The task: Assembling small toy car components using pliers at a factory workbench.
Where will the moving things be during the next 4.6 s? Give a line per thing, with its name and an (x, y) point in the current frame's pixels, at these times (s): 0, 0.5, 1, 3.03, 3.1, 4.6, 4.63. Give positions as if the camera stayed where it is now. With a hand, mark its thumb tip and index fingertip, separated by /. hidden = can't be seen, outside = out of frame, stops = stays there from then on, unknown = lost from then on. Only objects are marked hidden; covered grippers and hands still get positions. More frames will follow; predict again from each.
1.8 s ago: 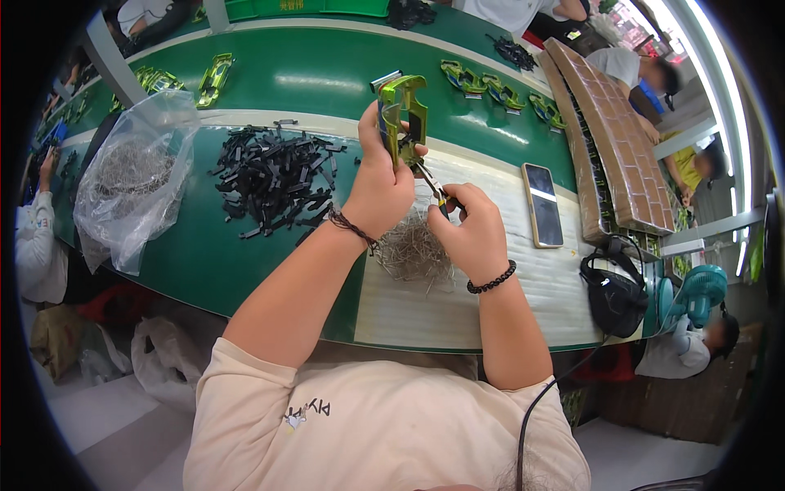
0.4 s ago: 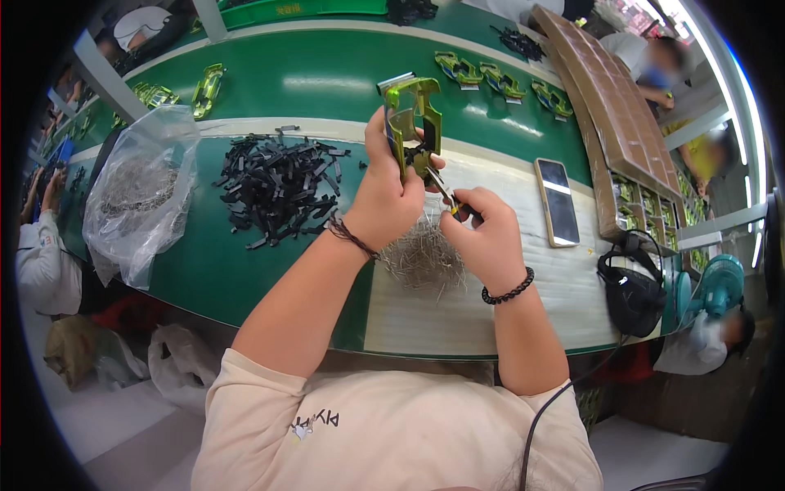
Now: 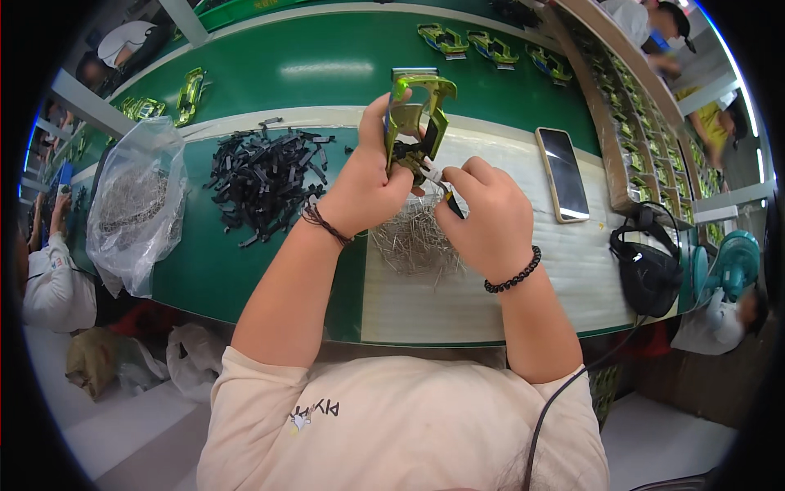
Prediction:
green toy car shell: (416, 125) (420, 126) (414, 114) (291, 55) (287, 62) (246, 69) (246, 69)
green toy car shell: (442, 39) (442, 39) (442, 39) (442, 39) (442, 39) (466, 49) (472, 48)
left hand: (401, 170)/(403, 92) (398, 172)/(406, 93) (399, 163)/(397, 88) (285, 69)/(290, 58) (277, 75)/(281, 66) (415, 85)/(396, 62) (426, 88)/(406, 66)
right hand: (448, 204)/(450, 184) (445, 205)/(447, 184) (447, 206)/(449, 185) (449, 188)/(454, 180) (446, 191)/(452, 184) stops

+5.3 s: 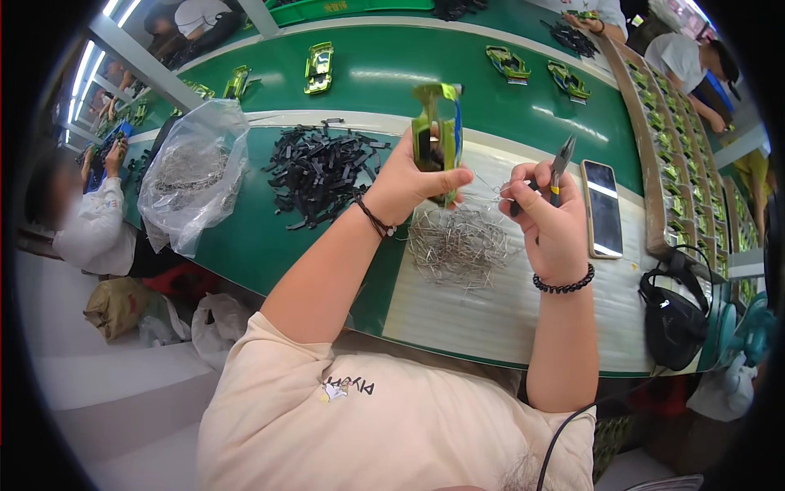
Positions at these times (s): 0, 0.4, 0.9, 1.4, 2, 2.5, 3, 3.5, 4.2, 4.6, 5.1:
needle-nose pliers with black and yellow handles: (557, 178) (518, 201) (517, 198) (517, 201) (501, 208) (521, 190) (477, 198) (482, 200) (478, 197) (500, 175) (483, 182)
green toy car shell: (438, 141) (461, 154) (452, 147) (452, 147) (461, 149) (444, 140) (422, 129) (449, 140) (340, 57) (328, 65) (314, 74)
green toy car shell: (508, 63) (508, 63) (508, 63) (508, 63) (508, 63) (508, 63) (508, 63) (508, 63) (508, 63) (508, 63) (491, 67)
thin metal spring wire: (494, 196) (469, 201) (464, 201) (463, 198) hidden hidden hidden hidden hidden hidden hidden
left hand: (465, 169)/(448, 129) (445, 189)/(455, 128) (446, 203)/(444, 112) (447, 201)/(441, 112) (459, 188)/(450, 116) (454, 182)/(422, 112) (434, 170)/(402, 109) (444, 183)/(433, 113) (345, 72)/(339, 68) (345, 59)/(327, 47) (456, 62)/(484, 53)
right hand: (515, 187)/(539, 186) (483, 203)/(501, 206) (480, 200)/(499, 204) (479, 200)/(500, 206) (480, 211)/(484, 201) (497, 199)/(514, 186) (472, 225)/(479, 199) (490, 226)/(485, 195) (490, 207)/(485, 194) (506, 199)/(509, 187) (493, 210)/(492, 201)

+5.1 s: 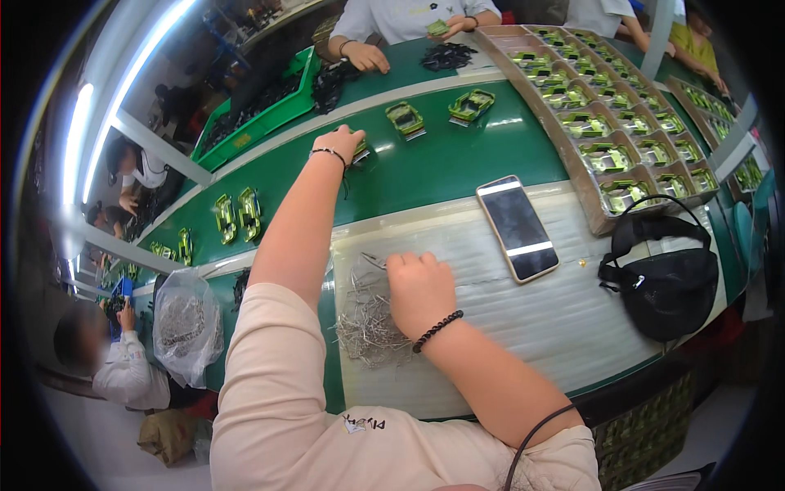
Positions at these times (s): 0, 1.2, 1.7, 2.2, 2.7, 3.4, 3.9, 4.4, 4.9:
needle-nose pliers with black and yellow handles: (383, 264) (379, 271) (367, 297) (369, 291) (369, 290) (370, 289) (364, 297) (381, 278) (360, 298)
green toy car shell: (358, 150) (291, 285) (280, 283) (276, 286) (279, 285) (282, 284) (287, 282) (308, 278) (270, 276)
thin metal spring wire: hidden (359, 287) (340, 305) (341, 303) (343, 302) (341, 303) hidden hidden hidden
left hand: (343, 154)/(364, 129) (321, 292)/(318, 236) (325, 311)/(316, 240) (332, 315)/(303, 239) (335, 308)/(301, 239) (334, 306)/(303, 238) (335, 299)/(305, 236) (351, 296)/(314, 240) (318, 284)/(266, 250)
right hand: (403, 284)/(398, 276) (362, 296)/(358, 266) (359, 310)/(348, 288) (361, 305)/(352, 283) (361, 305)/(353, 283) (358, 305)/(352, 284) (359, 309)/(348, 290) (369, 296)/(369, 275) (363, 312)/(365, 298)

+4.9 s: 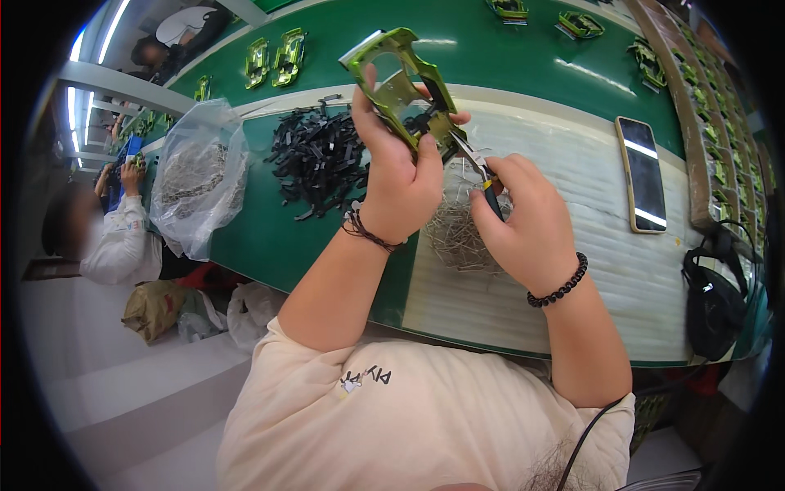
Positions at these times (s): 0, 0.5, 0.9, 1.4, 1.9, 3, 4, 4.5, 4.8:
needle-nose pliers with black and yellow handles: (483, 177) (491, 172) (488, 169) (488, 167) (529, 145) (472, 157) (533, 130) (512, 171) (503, 179)
green toy car shell: (407, 96) (440, 104) (446, 107) (460, 114) (353, 80) (304, 52) stops
green toy car shell: (508, 9) (508, 9) (508, 9) (508, 9) (508, 9) (486, 3) (437, 147) (449, 125) (461, 124)
left hand: (427, 141)/(376, 71) (445, 154)/(421, 76) (440, 155)/(425, 76) (444, 160)/(437, 83) (376, 114)/(345, 66) (511, 38)/(454, 1) (387, 107)/(447, 103) (427, 107)/(442, 94) (441, 180)/(450, 86)
right hand: (483, 196)/(488, 179) (503, 195)/(496, 166) (506, 192)/(497, 166) (508, 191)/(497, 169) (539, 162)/(540, 149) (500, 174)/(490, 163) (509, 148)/(514, 146) (495, 177)/(501, 162) (490, 190)/(495, 172)

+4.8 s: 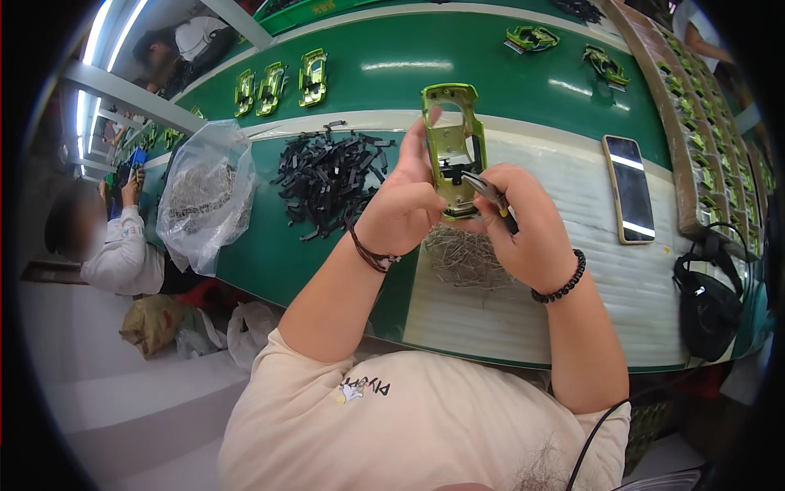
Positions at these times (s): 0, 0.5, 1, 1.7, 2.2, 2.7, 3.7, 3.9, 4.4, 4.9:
needle-nose pliers with black and yellow handles: (494, 199) (490, 207) (488, 210) (508, 180) (474, 198) (475, 197) (474, 170) (489, 173) (471, 173) (486, 176)
green toy car shell: (455, 150) (444, 145) (447, 146) (419, 138) (404, 131) (426, 136) (291, 70) (294, 72) (303, 77) (303, 77)
green toy car shell: (531, 39) (531, 39) (531, 39) (531, 39) (531, 39) (531, 39) (531, 39) (531, 39) (508, 30) (413, 58)
left hand: (438, 202)/(446, 115) (448, 205)/(421, 104) (452, 200)/(432, 103) (442, 181)/(393, 103) (427, 175)/(373, 112) (431, 181)/(407, 107) (289, 89)/(288, 84) (339, 68)/(327, 57) (498, 50)/(470, 19) (354, 32)/(371, 41)
right hand: (483, 210)/(486, 193) (476, 215)/(483, 197) (476, 223)/(482, 201) (480, 202)/(504, 172) (474, 216)/(479, 196) (482, 215)/(480, 193) (484, 185)/(482, 169) (505, 193)/(503, 179) (496, 196)/(489, 185) (492, 188)/(488, 172)

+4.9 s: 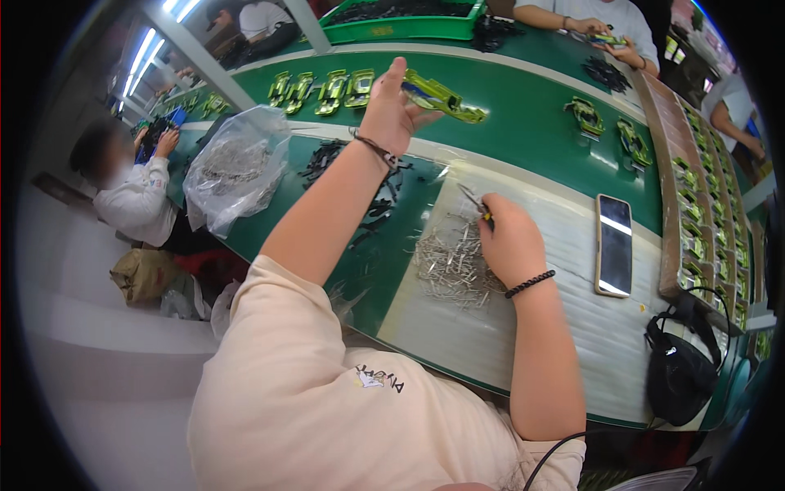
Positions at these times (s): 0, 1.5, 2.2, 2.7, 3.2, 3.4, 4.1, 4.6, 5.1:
needle-nose pliers with black and yellow handles: (483, 211) (518, 210) (508, 225) (497, 230) (524, 210) (474, 222) (473, 223) (479, 216) (482, 220)
green toy car shell: (439, 98) (446, 169) (447, 168) (448, 168) (437, 163) (416, 150) (419, 155) (433, 155) (428, 155)
left hand: (402, 65)/(414, 74) (431, 218)/(455, 148) (434, 220)/(452, 140) (455, 214)/(455, 143) (452, 211)/(440, 143) (439, 197)/(408, 134) (439, 197)/(407, 138) (447, 203)/(431, 132) (449, 206)/(444, 136)
right hand: (486, 222)/(486, 208) (484, 219)/(495, 209) (474, 226)/(484, 214) (474, 230)/(481, 216) (492, 220)/(517, 204) (475, 237)/(483, 218) (471, 243)/(476, 224) (494, 239)/(488, 214) (494, 243)/(485, 215)

